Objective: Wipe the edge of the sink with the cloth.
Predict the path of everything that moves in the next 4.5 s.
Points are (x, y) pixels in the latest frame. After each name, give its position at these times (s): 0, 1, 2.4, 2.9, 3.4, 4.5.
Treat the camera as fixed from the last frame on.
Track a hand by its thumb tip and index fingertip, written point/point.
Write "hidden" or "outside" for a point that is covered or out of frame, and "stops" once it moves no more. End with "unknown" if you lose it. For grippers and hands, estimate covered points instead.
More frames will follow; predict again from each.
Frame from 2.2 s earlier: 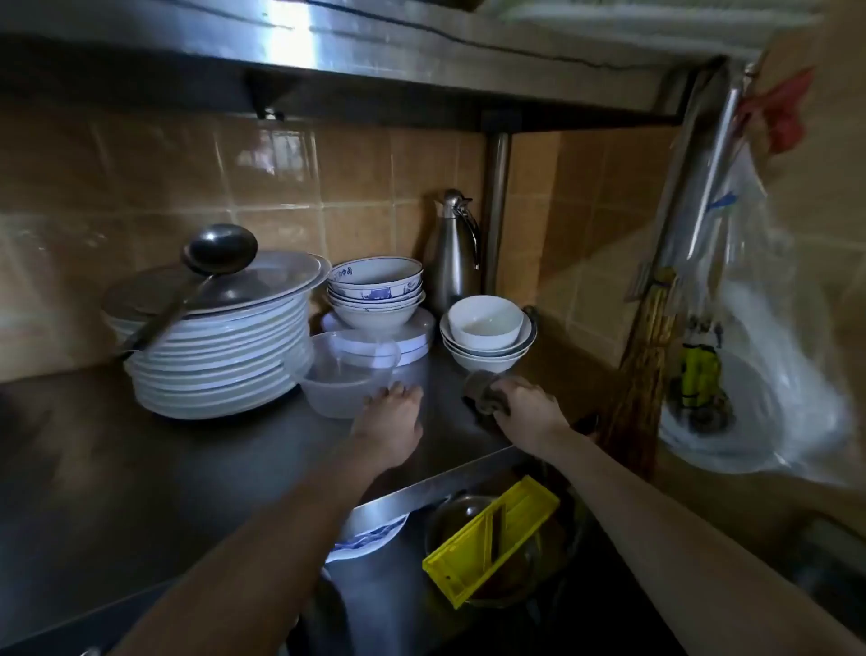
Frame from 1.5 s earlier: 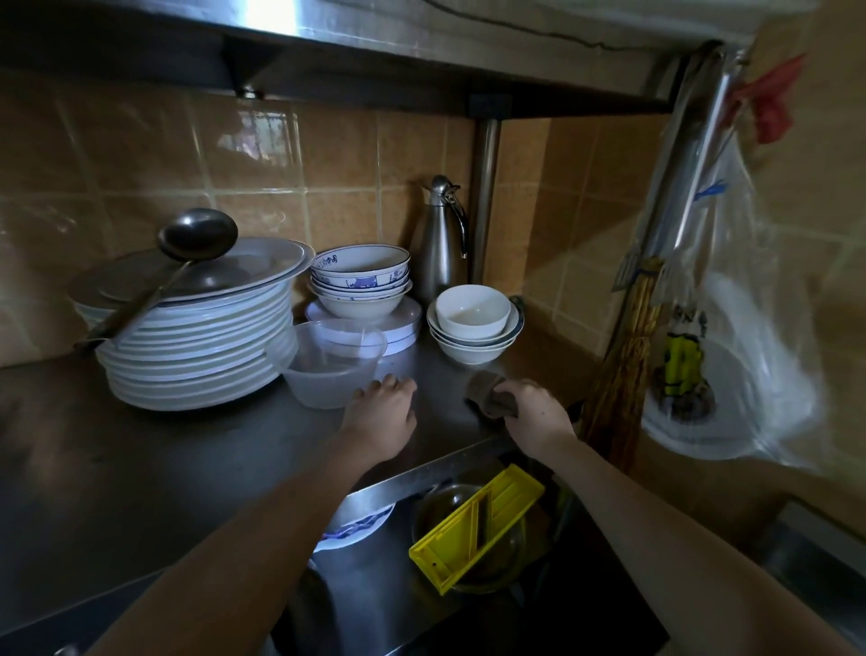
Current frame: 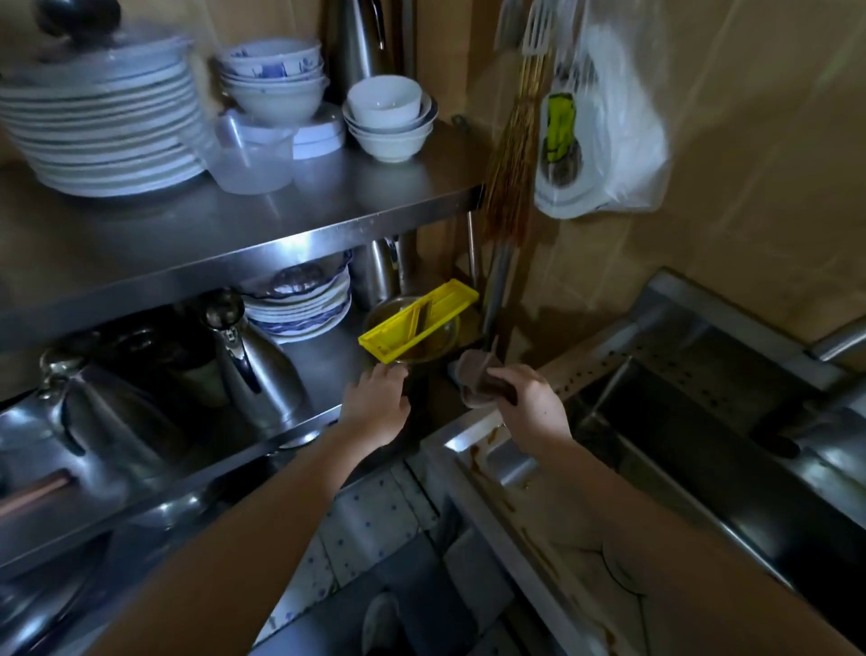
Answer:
brown cleaning cloth: (478, 377) (455, 430) (466, 413) (487, 403) (512, 392) (525, 382)
left hand: (403, 395)/(403, 370) (423, 450)/(419, 432) (444, 455)/(429, 437) (441, 453)/(427, 439) (437, 460)/(418, 438) (485, 414)/(476, 398)
right hand: (503, 397)/(487, 374) (472, 460)/(459, 440) (485, 442)/(473, 424) (496, 433)/(488, 409) (524, 417)/(515, 394) (531, 413)/(529, 387)

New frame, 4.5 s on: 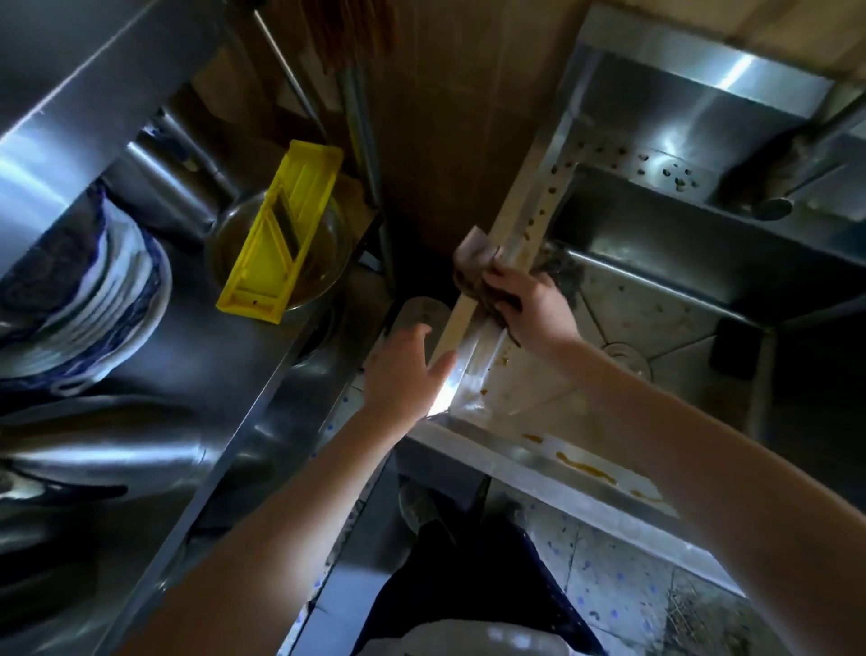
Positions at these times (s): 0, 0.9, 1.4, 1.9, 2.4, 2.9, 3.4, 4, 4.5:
brown cleaning cloth: (478, 266) (496, 219) (529, 146) (534, 139) (565, 118) (663, 157) (578, 131) (625, 148) (658, 158)
left hand: (456, 346)/(429, 323) (486, 277)/(463, 252) (489, 266)/(479, 241) (525, 206)/(509, 181) (529, 196)/(517, 174) (528, 198)/(515, 174) (528, 200)/(517, 189) (528, 200)/(516, 179) (529, 198)/(518, 177)
right hand: (501, 303)/(485, 271) (521, 251)/(507, 228) (552, 175)/(538, 150) (559, 169)/(541, 144) (584, 160)/(572, 122) (693, 201)/(675, 163) (601, 158)/(578, 135) (649, 178)/(628, 148) (689, 197)/(664, 162)

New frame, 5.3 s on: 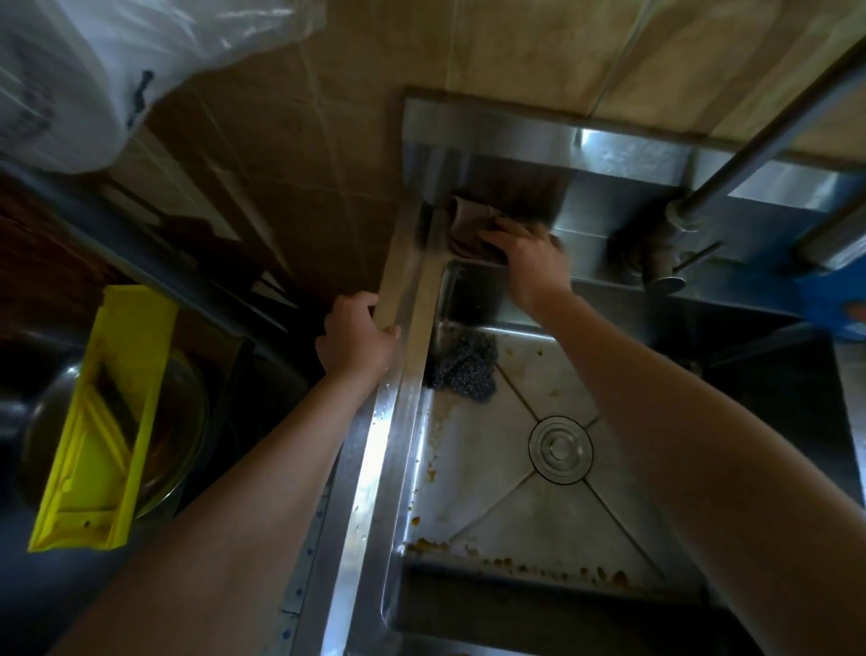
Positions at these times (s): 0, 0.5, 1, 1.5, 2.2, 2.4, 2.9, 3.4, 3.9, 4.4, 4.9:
brown cleaning cloth: (475, 227) (480, 230) (422, 235) (399, 318) (374, 441) (368, 475) (369, 541) (371, 625) (503, 644) (459, 650) outside
left hand: (399, 323)/(381, 297) (399, 321)/(376, 295) (394, 345)/(358, 312) (381, 427)/(349, 388) (346, 536)/(320, 486) (339, 560)/(313, 507) (316, 612)/(297, 550) (333, 654)/(308, 573) outside/(375, 604) outside/(414, 606) outside/(384, 610)
right hand: (513, 258)/(482, 229) (515, 262)/(486, 228) (456, 266)/(424, 237) (431, 358)/(403, 321) (407, 478)/(382, 446) (402, 514)/(374, 485) (392, 558)/(367, 534) outside/(368, 633) outside/(508, 638) outside outside

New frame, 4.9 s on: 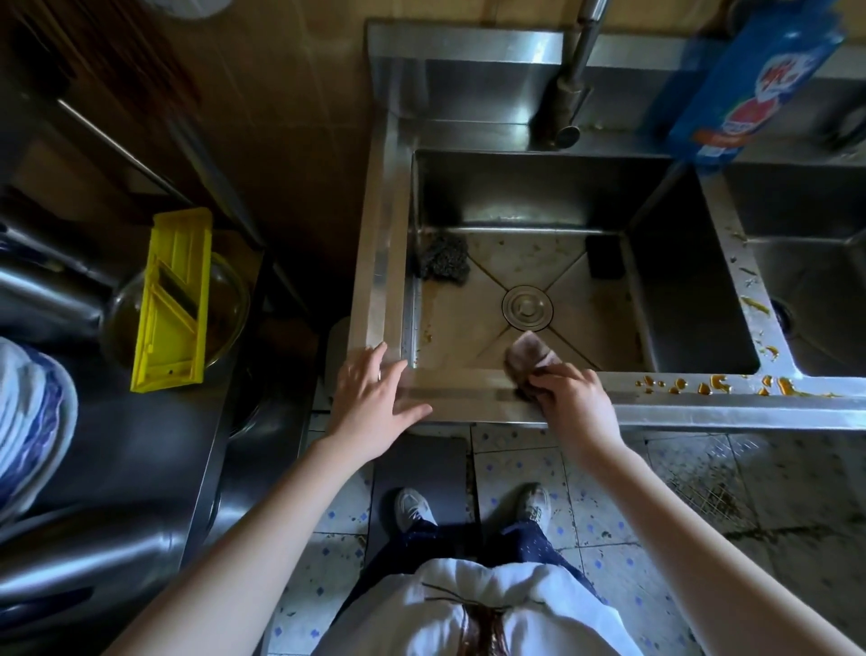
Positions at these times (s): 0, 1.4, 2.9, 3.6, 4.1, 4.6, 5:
brown cleaning cloth: (530, 363) (448, 364) (724, 369) (761, 367) (733, 377) (771, 374) (724, 370)
left hand: (428, 402)/(401, 354) (421, 412)/(401, 360) (593, 407)/(569, 362) (665, 405)/(634, 363) (670, 406)/(643, 365) (671, 406)/(644, 378) (669, 404)/(640, 368)
right hand: (547, 391)/(532, 376) (462, 410)/(445, 376) (760, 413)/(728, 382) (807, 409)/(771, 383) (772, 412)/(755, 397) (801, 407)/(784, 389) (766, 398)/(753, 366)

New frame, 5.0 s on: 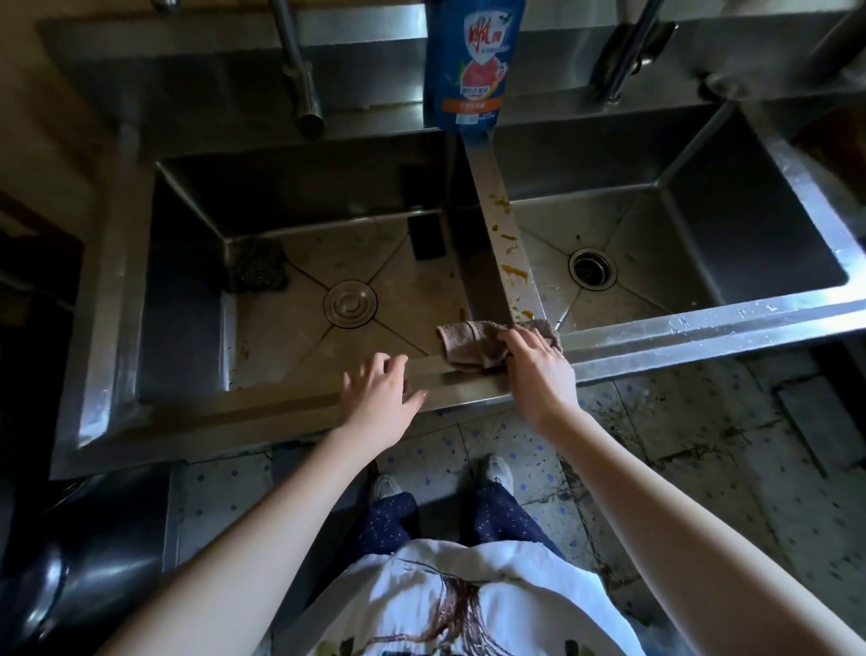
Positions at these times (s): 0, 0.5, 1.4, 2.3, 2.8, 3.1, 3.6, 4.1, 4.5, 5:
brown cleaning cloth: (478, 344) (524, 338) (501, 346) (495, 276) (498, 258) (490, 240) (479, 218) (483, 209) (467, 159) (482, 208)
left hand: (425, 388)/(404, 356) (446, 384)/(411, 356) (438, 387)/(403, 363) (472, 368)/(430, 354) (488, 343)/(449, 332) (491, 334)/(452, 326) (504, 304)/(468, 297) (501, 282)/(466, 276) (485, 297)/(453, 292) (503, 288)/(474, 291)
right hand: (515, 364)/(502, 334) (571, 355)/(557, 341) (549, 352)/(532, 340) (531, 275)/(503, 263) (534, 251)/(508, 245) (527, 236)/(503, 231) (532, 210)/(498, 200) (531, 194)/(504, 195) (506, 152)/(482, 146) (522, 198)/(491, 193)

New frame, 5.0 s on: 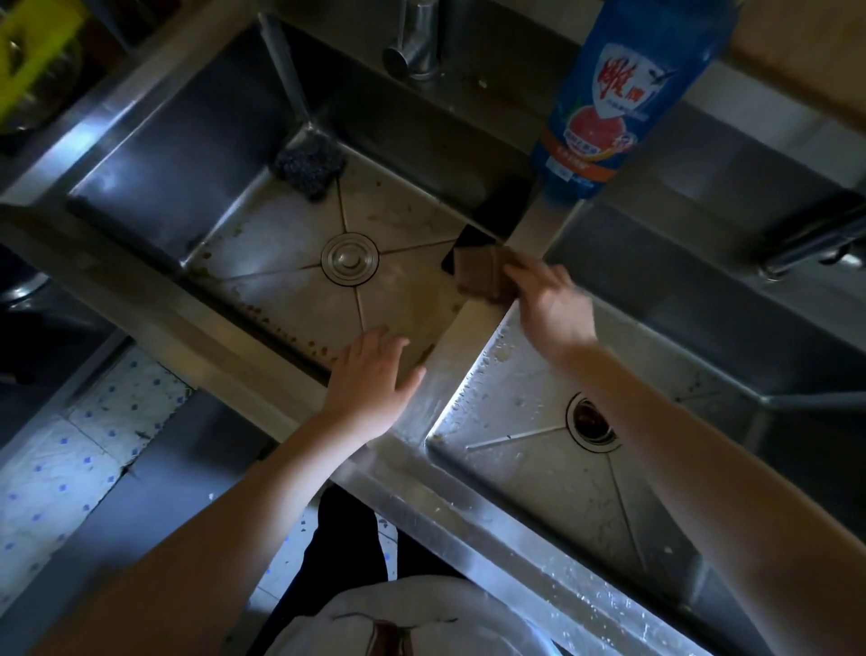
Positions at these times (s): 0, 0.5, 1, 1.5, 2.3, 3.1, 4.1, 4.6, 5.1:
brown cleaning cloth: (486, 272) (494, 256) (514, 234) (463, 305) (474, 285) (490, 91) (486, 88) (511, 107) (465, 88)
left hand: (420, 366)/(402, 343) (453, 401)/(423, 364) (414, 396)/(393, 358) (373, 362)/(357, 329) (340, 241)/(342, 215) (362, 101)/(374, 59) (372, 103)/(388, 74) stops
right hand: (535, 296)/(509, 265) (538, 289)/(512, 249) (556, 261)/(534, 220) (498, 335)/(479, 296) (498, 327)/(493, 282) (509, 116)/(517, 84) (480, 122)/(504, 101) (499, 146)/(522, 112) (454, 139)/(472, 92)

